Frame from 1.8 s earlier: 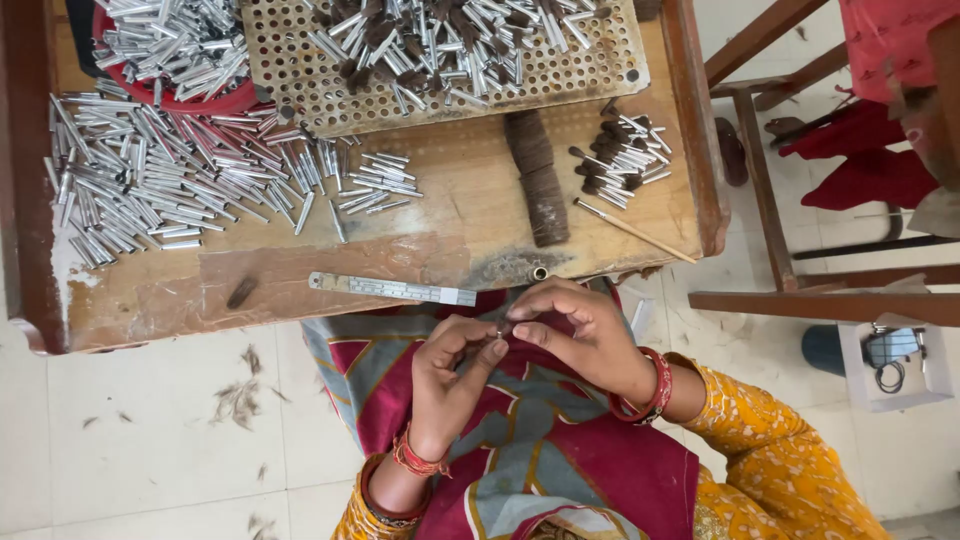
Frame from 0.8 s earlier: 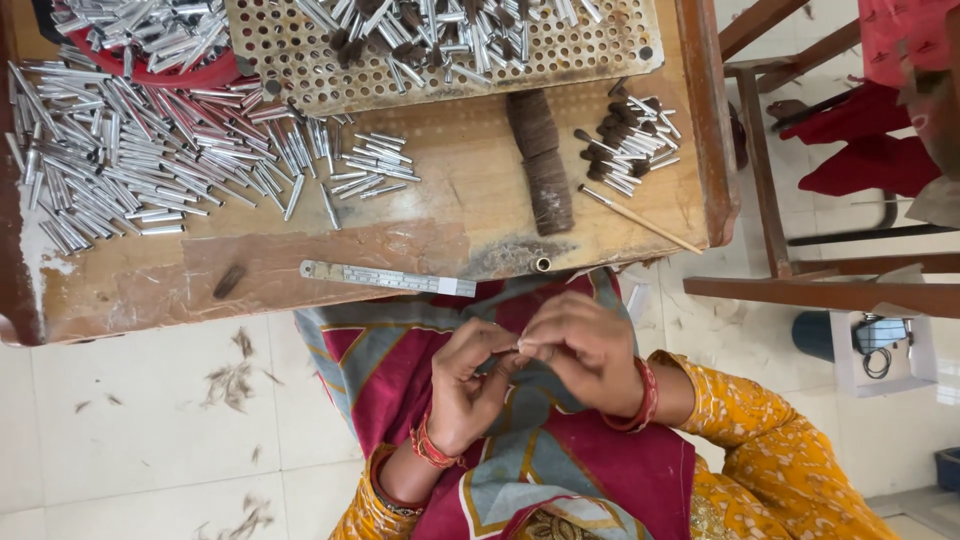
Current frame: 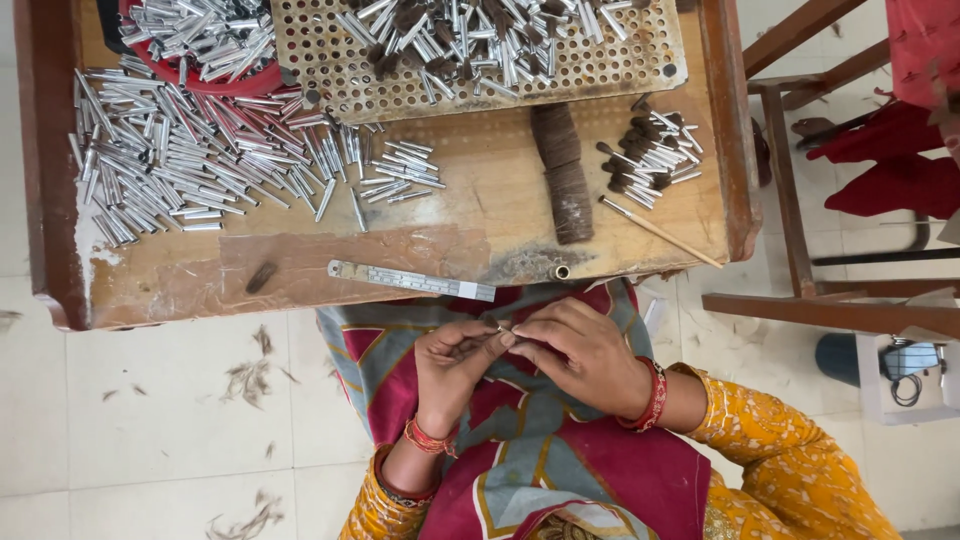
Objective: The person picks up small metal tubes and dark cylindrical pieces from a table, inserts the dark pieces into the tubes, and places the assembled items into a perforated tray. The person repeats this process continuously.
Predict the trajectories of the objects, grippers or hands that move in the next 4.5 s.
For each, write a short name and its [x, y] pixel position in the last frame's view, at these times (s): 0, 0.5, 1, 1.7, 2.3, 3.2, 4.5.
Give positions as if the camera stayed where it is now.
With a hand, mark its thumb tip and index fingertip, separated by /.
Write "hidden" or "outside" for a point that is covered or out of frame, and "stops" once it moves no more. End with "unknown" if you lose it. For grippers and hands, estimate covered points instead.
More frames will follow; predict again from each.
silver tube with bristles: [502, 332] [505, 308] [499, 303] [500, 303] [512, 323] [530, 332] [612, 207]
left hand: [501, 342]/[497, 331] [444, 298]/[433, 277] [446, 298]/[436, 279] [447, 296]/[434, 280] [500, 331]/[498, 314] [533, 345]/[532, 336] [524, 262]/[519, 240]
right hand: [520, 354]/[518, 330] [522, 324]/[515, 309] [520, 325]/[505, 304] [520, 326]/[507, 305] [531, 337]/[529, 327] [535, 323]/[541, 321] [612, 249]/[614, 208]

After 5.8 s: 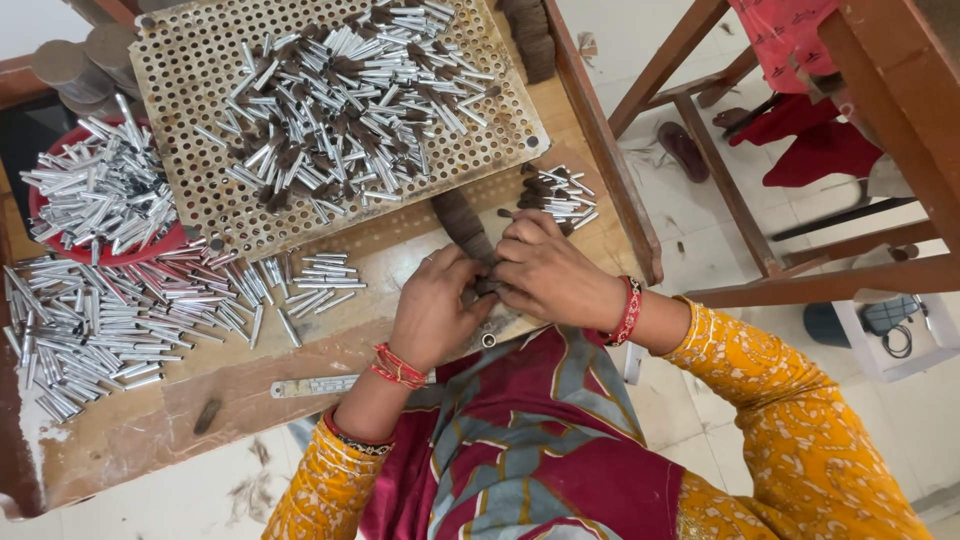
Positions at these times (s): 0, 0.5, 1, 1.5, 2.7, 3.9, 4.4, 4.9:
small brass cup mould: [487, 341] [487, 341] [487, 341] [407, 312] stops
tuft of dark bristles: hidden [512, 281] [503, 309] [500, 306] [513, 315] [514, 325] [515, 340] [508, 348]
left hand: [491, 301]/[481, 271] [490, 299]/[477, 276] [494, 357]/[469, 316] [419, 319]/[404, 305] [494, 307]/[489, 221] [506, 318]/[480, 225] [477, 334]/[456, 289] [499, 371]/[484, 337]
right hand: [503, 301]/[502, 280] [536, 294]/[531, 275] [513, 329]/[507, 311] [516, 325]/[507, 307] [545, 332]/[517, 321] [528, 344]/[526, 336] [536, 353]/[519, 333] [523, 362]/[516, 348]

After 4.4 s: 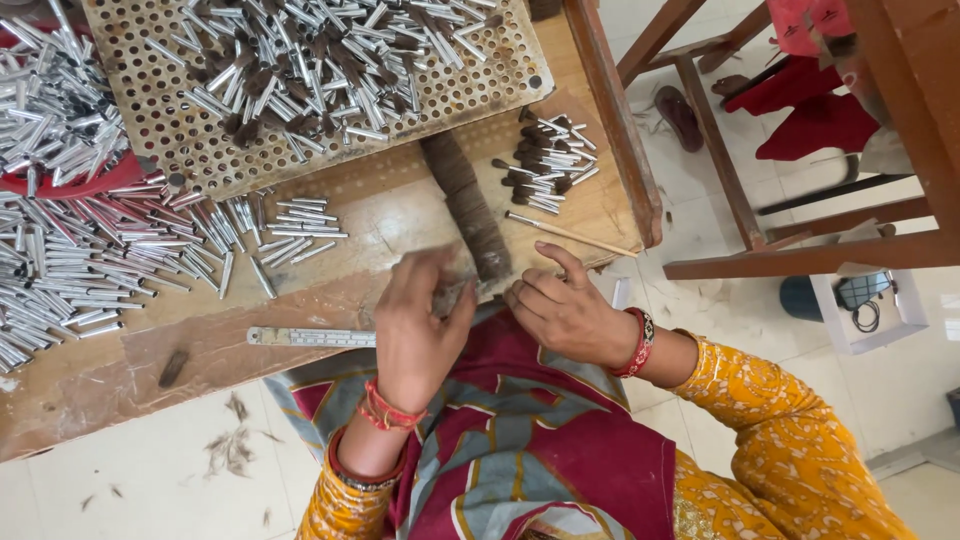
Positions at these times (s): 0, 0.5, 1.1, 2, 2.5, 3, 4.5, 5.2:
steel ruler: [333, 339] [333, 339] [333, 339] [333, 339] [333, 339] [333, 339] [316, 344] [307, 344]
small brass cup mould: [390, 267] [390, 267] [390, 267] [446, 291] [475, 329] [476, 332] [471, 302] [474, 304]
tuft of dark bristles: [507, 297] [500, 304] [514, 336] [511, 308] [484, 322] [475, 329] [471, 301] [474, 302]
left hand: [469, 288]/[449, 238] [491, 326]/[476, 291] [489, 339]/[492, 339] [426, 307]/[437, 292] [468, 340]/[455, 322] [465, 341]/[457, 324] [330, 354]/[331, 336] [461, 331]/[442, 309]
right hand: [528, 311]/[512, 290] [515, 319]/[509, 304] [513, 358]/[502, 311] [522, 321]/[517, 312] [499, 327]/[491, 318] [491, 343]/[476, 319] [474, 317]/[469, 294] [481, 314]/[469, 292]

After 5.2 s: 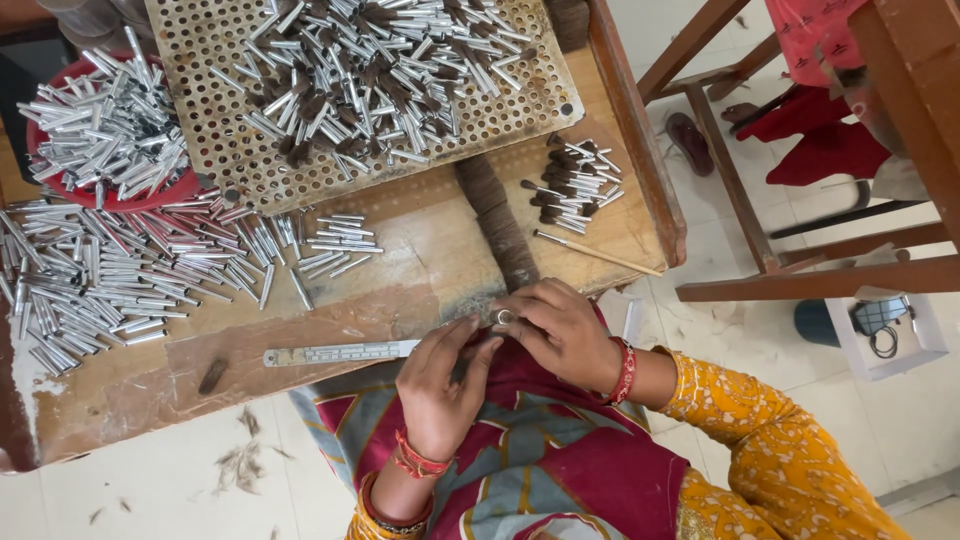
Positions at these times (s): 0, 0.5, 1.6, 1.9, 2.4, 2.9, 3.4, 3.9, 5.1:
tuft of dark bristles: [502, 315] [501, 312] [493, 305] [489, 309] [507, 344] [506, 353] [507, 365] [510, 375] [514, 360]
left hand: [491, 342]/[475, 320] [500, 330]/[475, 307] [481, 322]/[478, 303] [485, 324]/[481, 310] [496, 351]/[514, 342] [501, 358]/[507, 356] [502, 366]/[504, 366] [504, 375]/[512, 367] [491, 354]/[490, 336]
right hand: [509, 327]/[498, 305] [513, 327]/[494, 299] [498, 322]/[485, 293] [495, 314]/[490, 301] [522, 344]/[514, 335] [526, 353]/[516, 346] [527, 382]/[507, 349] [537, 381]/[519, 369] [537, 365]/[530, 354]

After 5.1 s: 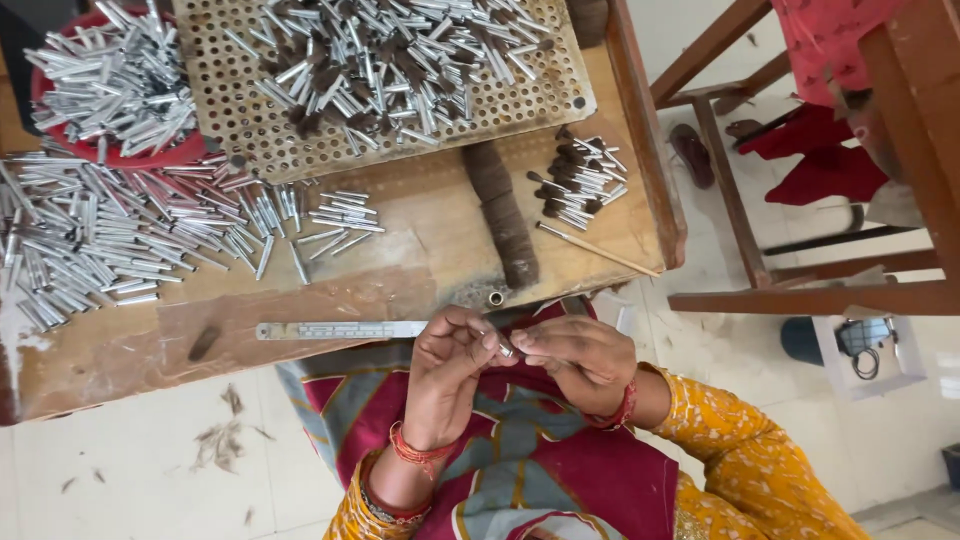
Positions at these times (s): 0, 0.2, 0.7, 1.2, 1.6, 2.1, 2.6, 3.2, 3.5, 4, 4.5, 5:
wooden stick with metal tip: [597, 251] [597, 251] [597, 251] [597, 251] [597, 251] [597, 251] [597, 251] [597, 251] [597, 251] [597, 251] [559, 326] [563, 321]
tuft of dark bristles: [514, 348] [521, 348] [515, 348] [504, 332] [503, 330] [506, 336] hidden hidden hidden hidden hidden hidden
silver metal tube: [504, 349] [514, 348] [511, 349] [502, 335] [509, 335] [510, 340] [507, 336] [509, 333] [505, 333] [481, 320] [471, 306] [476, 306]
left hand: [492, 341]/[492, 323] [496, 337]/[492, 332] [495, 338]/[493, 333] [490, 330]/[485, 325] [492, 335]/[486, 328] [497, 338]/[491, 331] [501, 341]/[489, 324] [493, 337]/[484, 329] [494, 338]/[487, 334] [484, 325]/[481, 309] [466, 311]/[465, 297] [481, 320]/[475, 304]
right hand: [537, 354]/[530, 342] [541, 350]/[534, 339] [533, 347]/[525, 334] [526, 343]/[516, 327] [528, 345]/[515, 324] [526, 353]/[515, 328] [535, 361]/[525, 324] [522, 370]/[522, 322] [522, 367]/[514, 323] [551, 287]/[554, 259] [569, 336]/[536, 319] [569, 332]/[542, 310]

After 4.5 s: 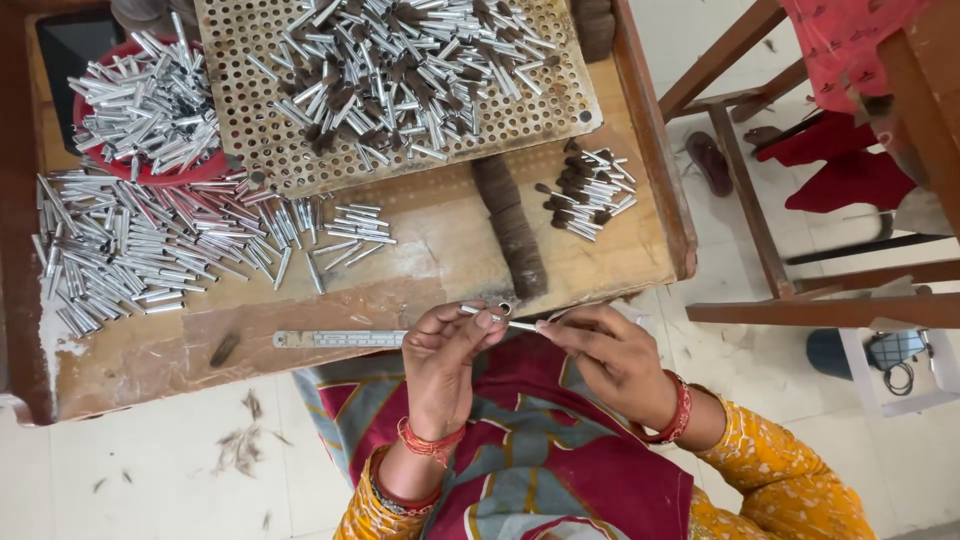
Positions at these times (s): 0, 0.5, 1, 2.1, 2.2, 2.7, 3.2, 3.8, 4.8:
wooden stick with metal tip: [570, 334] [573, 330] [610, 251] stops
tuft of dark bristles: hidden hidden [519, 322] hidden hidden [447, 333] [440, 330] hidden hidden
silver metal tube: [482, 314] [486, 313] [528, 325] [517, 338] [510, 347] [463, 331] [456, 328] [609, 210] hidden
left hand: [477, 319]/[476, 305] [491, 327]/[485, 312] [515, 340]/[506, 327] [512, 351]/[495, 337] [515, 360]/[508, 354] [404, 347]/[396, 321] [406, 347]/[399, 321] [462, 290]/[458, 273] [536, 283]/[536, 266]
right hand: [580, 345]/[546, 327] [580, 341]/[552, 319] [532, 330]/[526, 308] [527, 346]/[526, 340] [523, 350]/[523, 342] [482, 345]/[463, 330] [475, 343]/[455, 328] [614, 221]/[607, 201] [559, 309]/[552, 293]

